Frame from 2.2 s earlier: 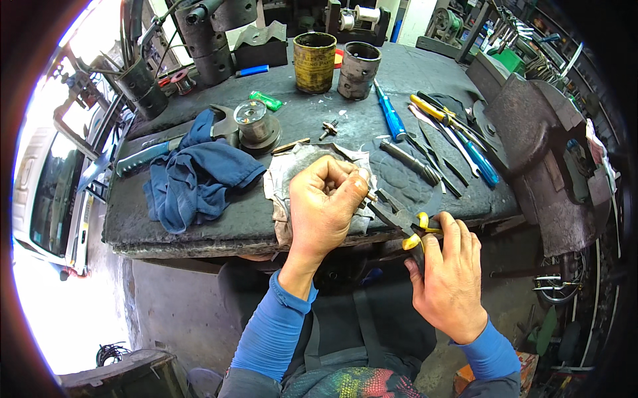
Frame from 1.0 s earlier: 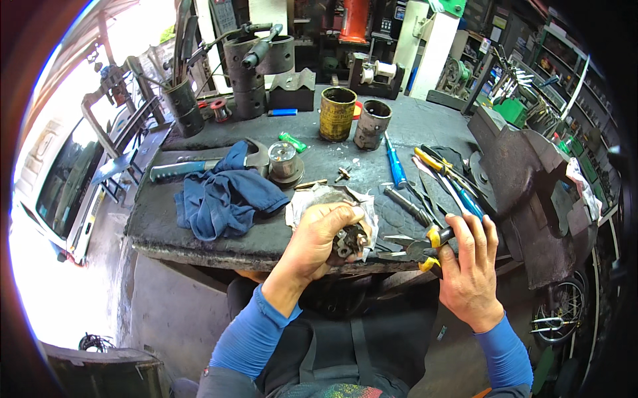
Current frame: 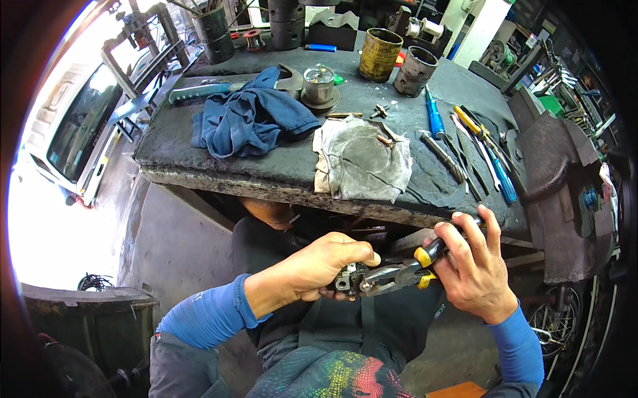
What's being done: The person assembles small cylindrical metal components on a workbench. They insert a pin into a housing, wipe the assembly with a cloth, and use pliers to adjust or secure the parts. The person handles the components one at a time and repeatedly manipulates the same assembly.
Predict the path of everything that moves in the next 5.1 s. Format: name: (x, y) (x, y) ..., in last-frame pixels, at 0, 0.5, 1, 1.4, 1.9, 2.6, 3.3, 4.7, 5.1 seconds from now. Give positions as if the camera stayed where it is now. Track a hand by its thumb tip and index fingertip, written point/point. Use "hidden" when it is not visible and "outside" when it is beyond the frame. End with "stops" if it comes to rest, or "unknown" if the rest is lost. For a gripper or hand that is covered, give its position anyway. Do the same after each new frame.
yellow and black pliers: (421, 269) (389, 277) (412, 275) (409, 278) (409, 278) (382, 290) (385, 288) (385, 294) (375, 328)
small dark housing with copper pins: (350, 279) (356, 254) (345, 277) (346, 280) (340, 259) (329, 261) (331, 261) (334, 260) (338, 274)
left hand: (374, 253)/(374, 272) (356, 223)/(348, 243) (366, 251)/(364, 271) (365, 252)/(363, 273) (342, 231)/(340, 250) (342, 240)/(324, 255) (342, 243)/(326, 256) (348, 246)/(331, 258) (354, 268)/(335, 270)
right hand: (439, 265)/(440, 256) (378, 305)/(389, 283) (426, 270)/(422, 257) (425, 274)/(426, 266) (411, 295)/(414, 270) (382, 319)/(382, 294) (383, 319)/(387, 289) (377, 328)/(385, 297) (394, 359)/(362, 368)

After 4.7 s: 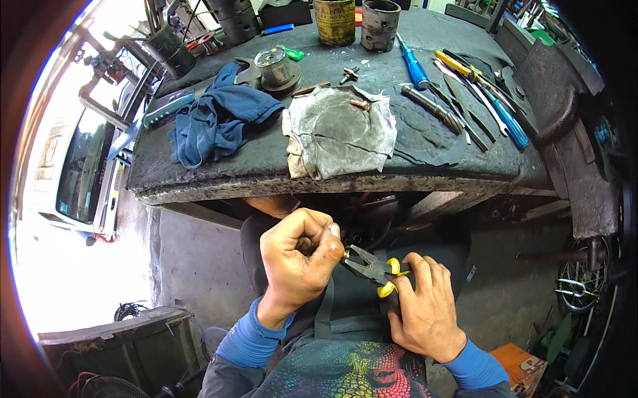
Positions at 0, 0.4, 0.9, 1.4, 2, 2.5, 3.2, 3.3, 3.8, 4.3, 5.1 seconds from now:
yellow and black pliers: (389, 278) (375, 323) (386, 278) (381, 293) (385, 283) (386, 282) (470, 210) (493, 142) (471, 100) stops
small dark housing with copper pins: (325, 248) (329, 264) (321, 245) (319, 250) (322, 246) (319, 251) (320, 249) (319, 250) (316, 248) (323, 258) (330, 264)
left hand: (337, 229)/(321, 246) (344, 255)/(326, 259) (329, 226)/(318, 243) (337, 238)/(319, 251) (335, 229)/(321, 243) (336, 236)/(318, 251) (321, 227)/(313, 242) (318, 226)/(311, 244) (312, 226)/(302, 246) (330, 239)/(318, 255) (336, 249)/(325, 262)
right hand: (393, 311)/(396, 277) (408, 349)/(376, 359) (390, 315)/(393, 278) (384, 327)/(379, 302) (386, 317)/(388, 285) (388, 318)/(389, 287) (461, 245)/(469, 225) (486, 175)/(497, 162) (413, 209)/(422, 187) (347, 271)/(361, 249) (352, 274)/(360, 265)

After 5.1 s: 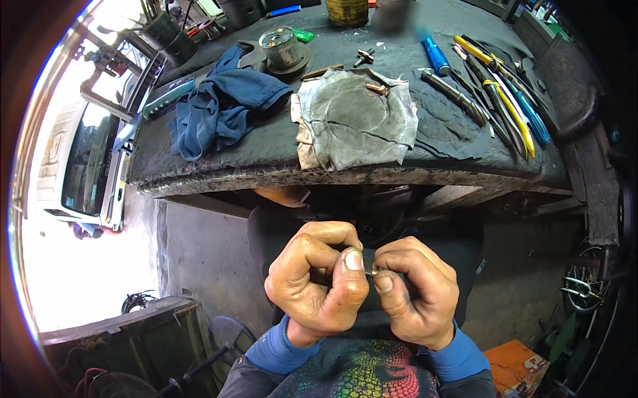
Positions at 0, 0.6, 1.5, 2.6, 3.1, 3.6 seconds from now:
small dark housing with copper pins: (344, 270) (353, 272) (358, 280) (358, 271) (349, 237) (371, 105)
left hand: (351, 252)/(339, 267) (360, 253)/(348, 268) (367, 259)/(354, 274) (364, 250)/(353, 267) (333, 200)/(343, 217) (359, 81)/(358, 102)
right hand: (368, 279)/(377, 268) (374, 284)/(385, 264) (382, 288)/(392, 270) (382, 281)/(391, 263) (432, 238)/(454, 208) (491, 118)/(507, 115)

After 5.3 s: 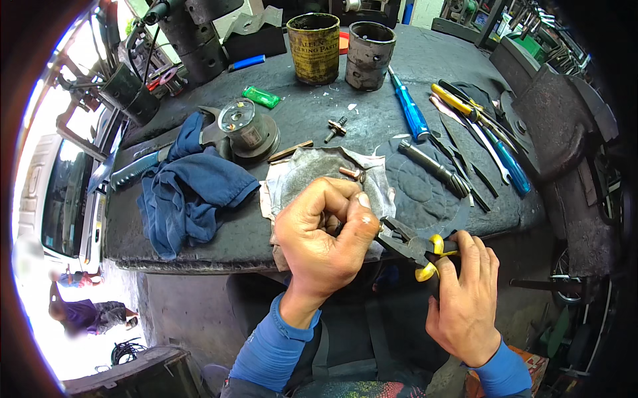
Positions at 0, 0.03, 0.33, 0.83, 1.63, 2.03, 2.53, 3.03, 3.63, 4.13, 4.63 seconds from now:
yellow and black pliers: (430, 258) (430, 259) (424, 279) (432, 274) (423, 275) (414, 284) (427, 263) (416, 293) (426, 270) (421, 271) (424, 290)
left hand: (364, 198)/(348, 219) (366, 200)/(349, 221) (372, 212)/(350, 226) (370, 199)/(353, 217) (370, 208)/(357, 225) (371, 205)/(352, 222) (367, 198)/(355, 216) (372, 212)/(355, 230) (374, 201)/(357, 220) (378, 207)/(355, 224) (379, 205)/(357, 222)
right hand: (441, 291)/(442, 260) (440, 292)/(442, 261) (434, 324)/(422, 298) (438, 321)/(437, 277) (432, 314)/(423, 286) (427, 334)/(403, 307) (432, 306)/(440, 265) (425, 342)/(409, 323) (425, 315)/(432, 273) (422, 314)/(427, 277) (420, 332)/(413, 299)

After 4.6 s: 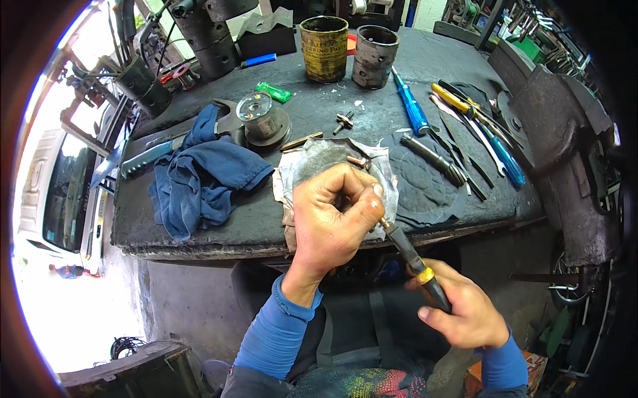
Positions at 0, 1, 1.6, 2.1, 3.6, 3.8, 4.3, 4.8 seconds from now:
yellow and black pliers: (424, 274) (417, 272) (426, 259) (424, 254) (417, 266) (409, 286) (424, 265) (420, 262)
small dark housing with copper pins: (357, 207) (361, 213) (357, 205) (357, 205) (358, 212) (358, 220) (358, 212) (360, 212)
left hand: (380, 192)/(361, 208) (381, 202)/(363, 213) (378, 187)/(365, 205) (378, 185)/(363, 205) (381, 197)/(365, 213) (381, 208)/(362, 222) (378, 193)/(363, 210) (383, 196)/(365, 211)
right hand: (421, 316)/(414, 285) (422, 315)/(412, 295) (423, 300)/(429, 265) (422, 297)/(430, 259) (413, 306)/(417, 274) (430, 327)/(412, 325) (417, 302)/(426, 271) (419, 300)/(427, 267)

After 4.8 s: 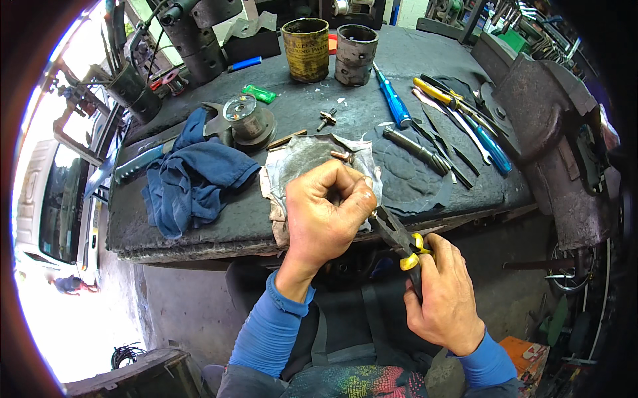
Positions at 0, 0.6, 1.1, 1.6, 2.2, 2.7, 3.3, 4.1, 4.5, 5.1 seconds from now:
yellow and black pliers: (412, 253) (406, 265) (410, 252) (401, 277) (411, 260) (408, 263) (415, 277) (435, 276) (419, 280) (409, 283)
small dark housing with copper pins: (348, 203) (339, 205) (346, 201) (346, 212) (346, 205) (346, 207) (350, 206) (322, 299) (336, 315) (334, 316)
left hand: (370, 186)/(352, 202) (362, 187)/(345, 205) (367, 184)/(351, 201) (367, 202)/(351, 215) (366, 188)/(348, 204) (368, 194)/(350, 210) (365, 182)/(348, 203) (309, 256)/(335, 287) (327, 279)/(346, 299) (328, 280)/(336, 301)
right hand: (412, 290)/(419, 257) (407, 308)/(394, 294) (409, 291)/(416, 256) (428, 311)/(407, 315) (406, 296)/(414, 263) (405, 300)/(405, 270) (414, 313)/(400, 284) (449, 281)/(433, 256) (430, 271)/(419, 258) (425, 283)/(426, 277)

